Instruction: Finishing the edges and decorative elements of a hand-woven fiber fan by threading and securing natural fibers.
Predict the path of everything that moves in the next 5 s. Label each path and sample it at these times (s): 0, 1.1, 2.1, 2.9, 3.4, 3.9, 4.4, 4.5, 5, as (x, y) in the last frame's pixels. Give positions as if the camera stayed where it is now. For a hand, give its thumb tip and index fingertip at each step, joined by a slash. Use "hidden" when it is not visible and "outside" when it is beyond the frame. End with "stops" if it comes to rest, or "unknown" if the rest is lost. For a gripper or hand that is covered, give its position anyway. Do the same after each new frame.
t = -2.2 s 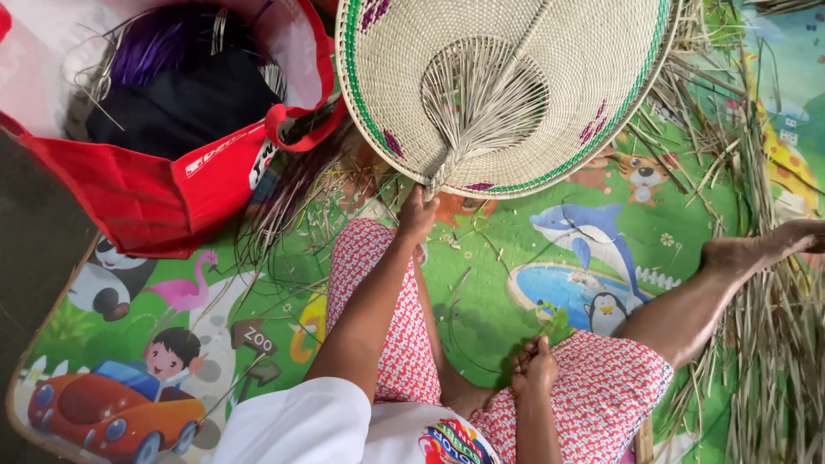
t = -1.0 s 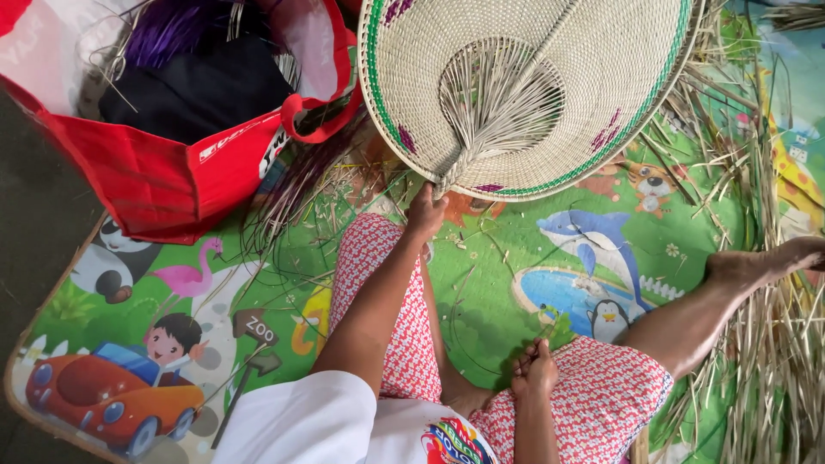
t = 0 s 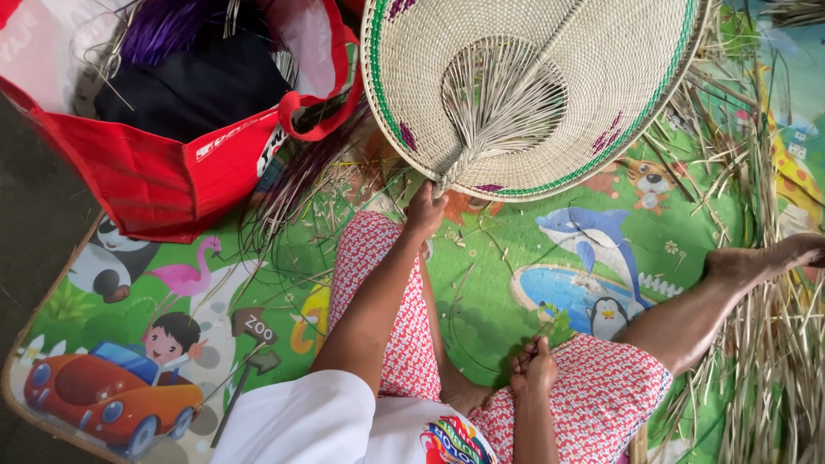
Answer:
round woven fan with green and purple trim: (523, 67) (491, 93) (503, 100) (507, 104) (509, 104) (471, 85) (447, 95) stops
left hand: (445, 196)/(430, 183) (448, 200)/(433, 187) (444, 208)/(436, 191) (442, 207)/(437, 194) (443, 206)/(438, 195) (441, 201)/(433, 196) (432, 200)/(427, 204) stops

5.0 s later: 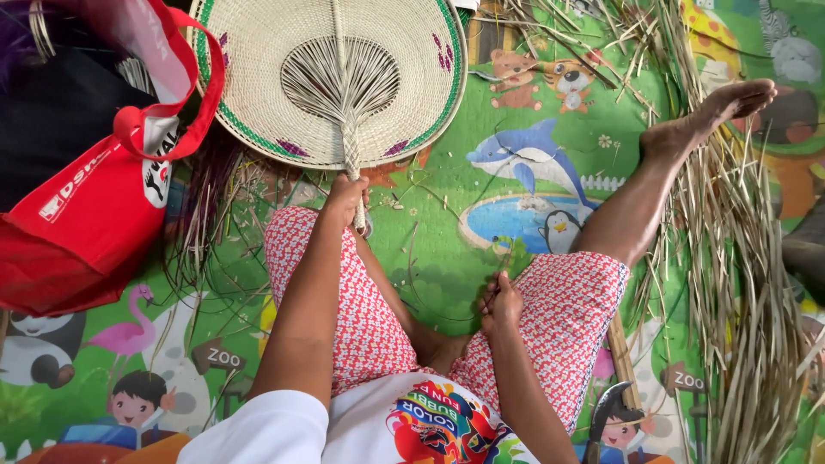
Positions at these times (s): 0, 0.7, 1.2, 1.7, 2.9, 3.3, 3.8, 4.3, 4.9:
round woven fan with green and purple trim: (336, 59) (373, 47) (474, 132) (485, 168) (467, 192) (463, 195) stops
thin weaving needle: (507, 262) (506, 263) (486, 266) (465, 268) (514, 241) (477, 240) (474, 242) (471, 243) (491, 254)
thin purple fiber strand: hidden hidden hidden (449, 257) hidden hidden hidden hidden (470, 264)
left hand: (366, 175)/(362, 179) (376, 182)/(368, 178) (353, 173)/(347, 168) (452, 221)/(455, 230) (447, 253)/(445, 254) (443, 254)/(446, 250) (443, 288)/(458, 261) (443, 290)/(458, 262) (463, 283)/(463, 272)
right hand: (509, 272)/(500, 275) (508, 274)/(500, 277) (516, 282)/(510, 285) (443, 276)/(442, 278) (503, 251)/(496, 246) (479, 261)/(482, 240) (483, 266)/(474, 245) (485, 267)/(472, 248) (488, 263)/(490, 255)

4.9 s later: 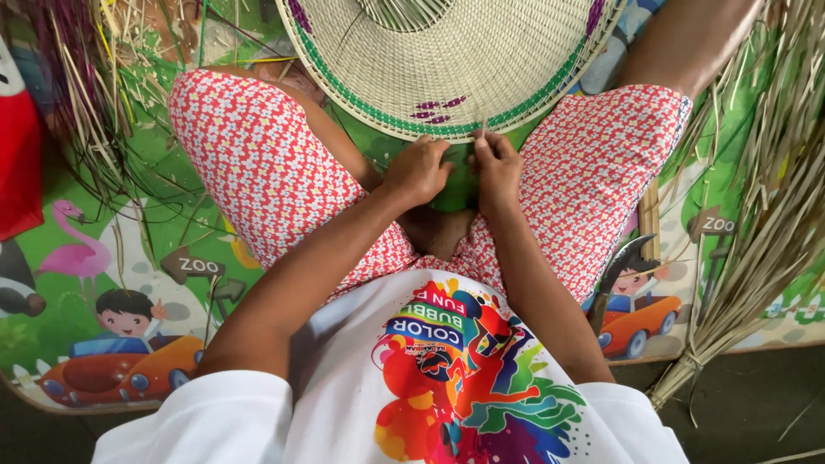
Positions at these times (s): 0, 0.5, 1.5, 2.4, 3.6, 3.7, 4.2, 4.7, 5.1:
thin weaving needle: (483, 126) (475, 122) (456, 114) stops
left hand: (448, 168)/(448, 151) (437, 154)/(440, 155) (423, 151)/(422, 141) (424, 152)/(422, 144) (424, 173)/(428, 138) stops
right hand: (480, 140)/(482, 126) (453, 148)/(465, 132) (466, 136)/(458, 118) stops

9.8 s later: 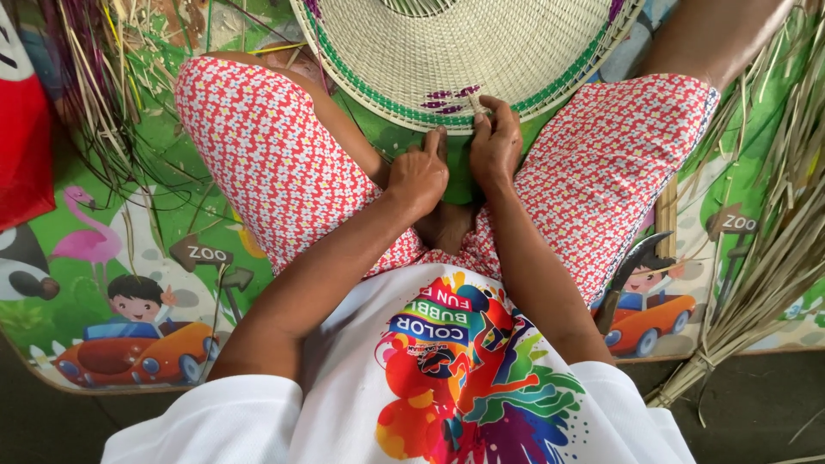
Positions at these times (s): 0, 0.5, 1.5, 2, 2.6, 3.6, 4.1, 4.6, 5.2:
round woven fan with green and purple trim: (460, 36) (452, 29) stops
thin weaving needle: (477, 107) (494, 105) (504, 85) (490, 91) (461, 96) (464, 98) stops
thin purple fiber strand: hidden hidden (389, 75) (426, 80) hidden (455, 74) (467, 81) (463, 81) (455, 80)
left hand: (430, 166)/(439, 129) (439, 108)/(438, 102) (453, 76)/(444, 71) (425, 63)/(419, 69) (438, 98)/(435, 89) (443, 86)/(443, 87) (442, 88)/(444, 87) (449, 86)/(439, 76) (450, 62)/(445, 68)
right hand: (480, 118)/(480, 100) (494, 107)/(495, 97) (503, 102)/(502, 97) (489, 105)/(493, 94) (471, 115)/(467, 100) (471, 114)/(469, 102) stops

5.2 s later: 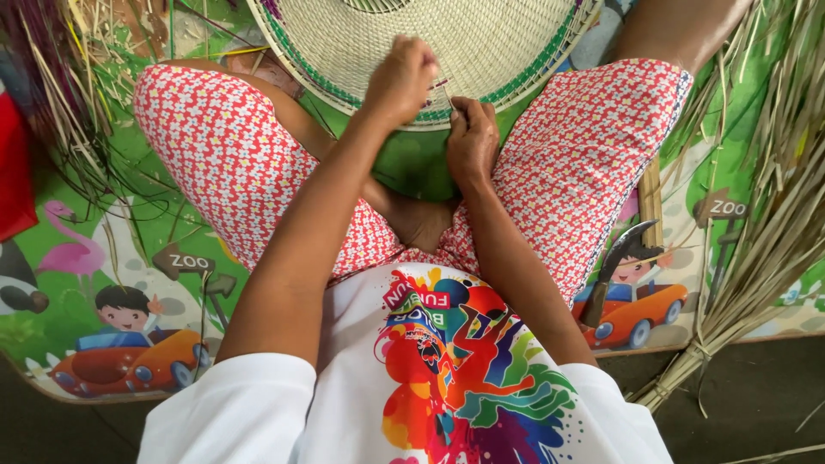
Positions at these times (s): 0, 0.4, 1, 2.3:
left hand: (429, 64)/(426, 69) outside (431, 82)/(440, 75) (432, 86)/(437, 81)

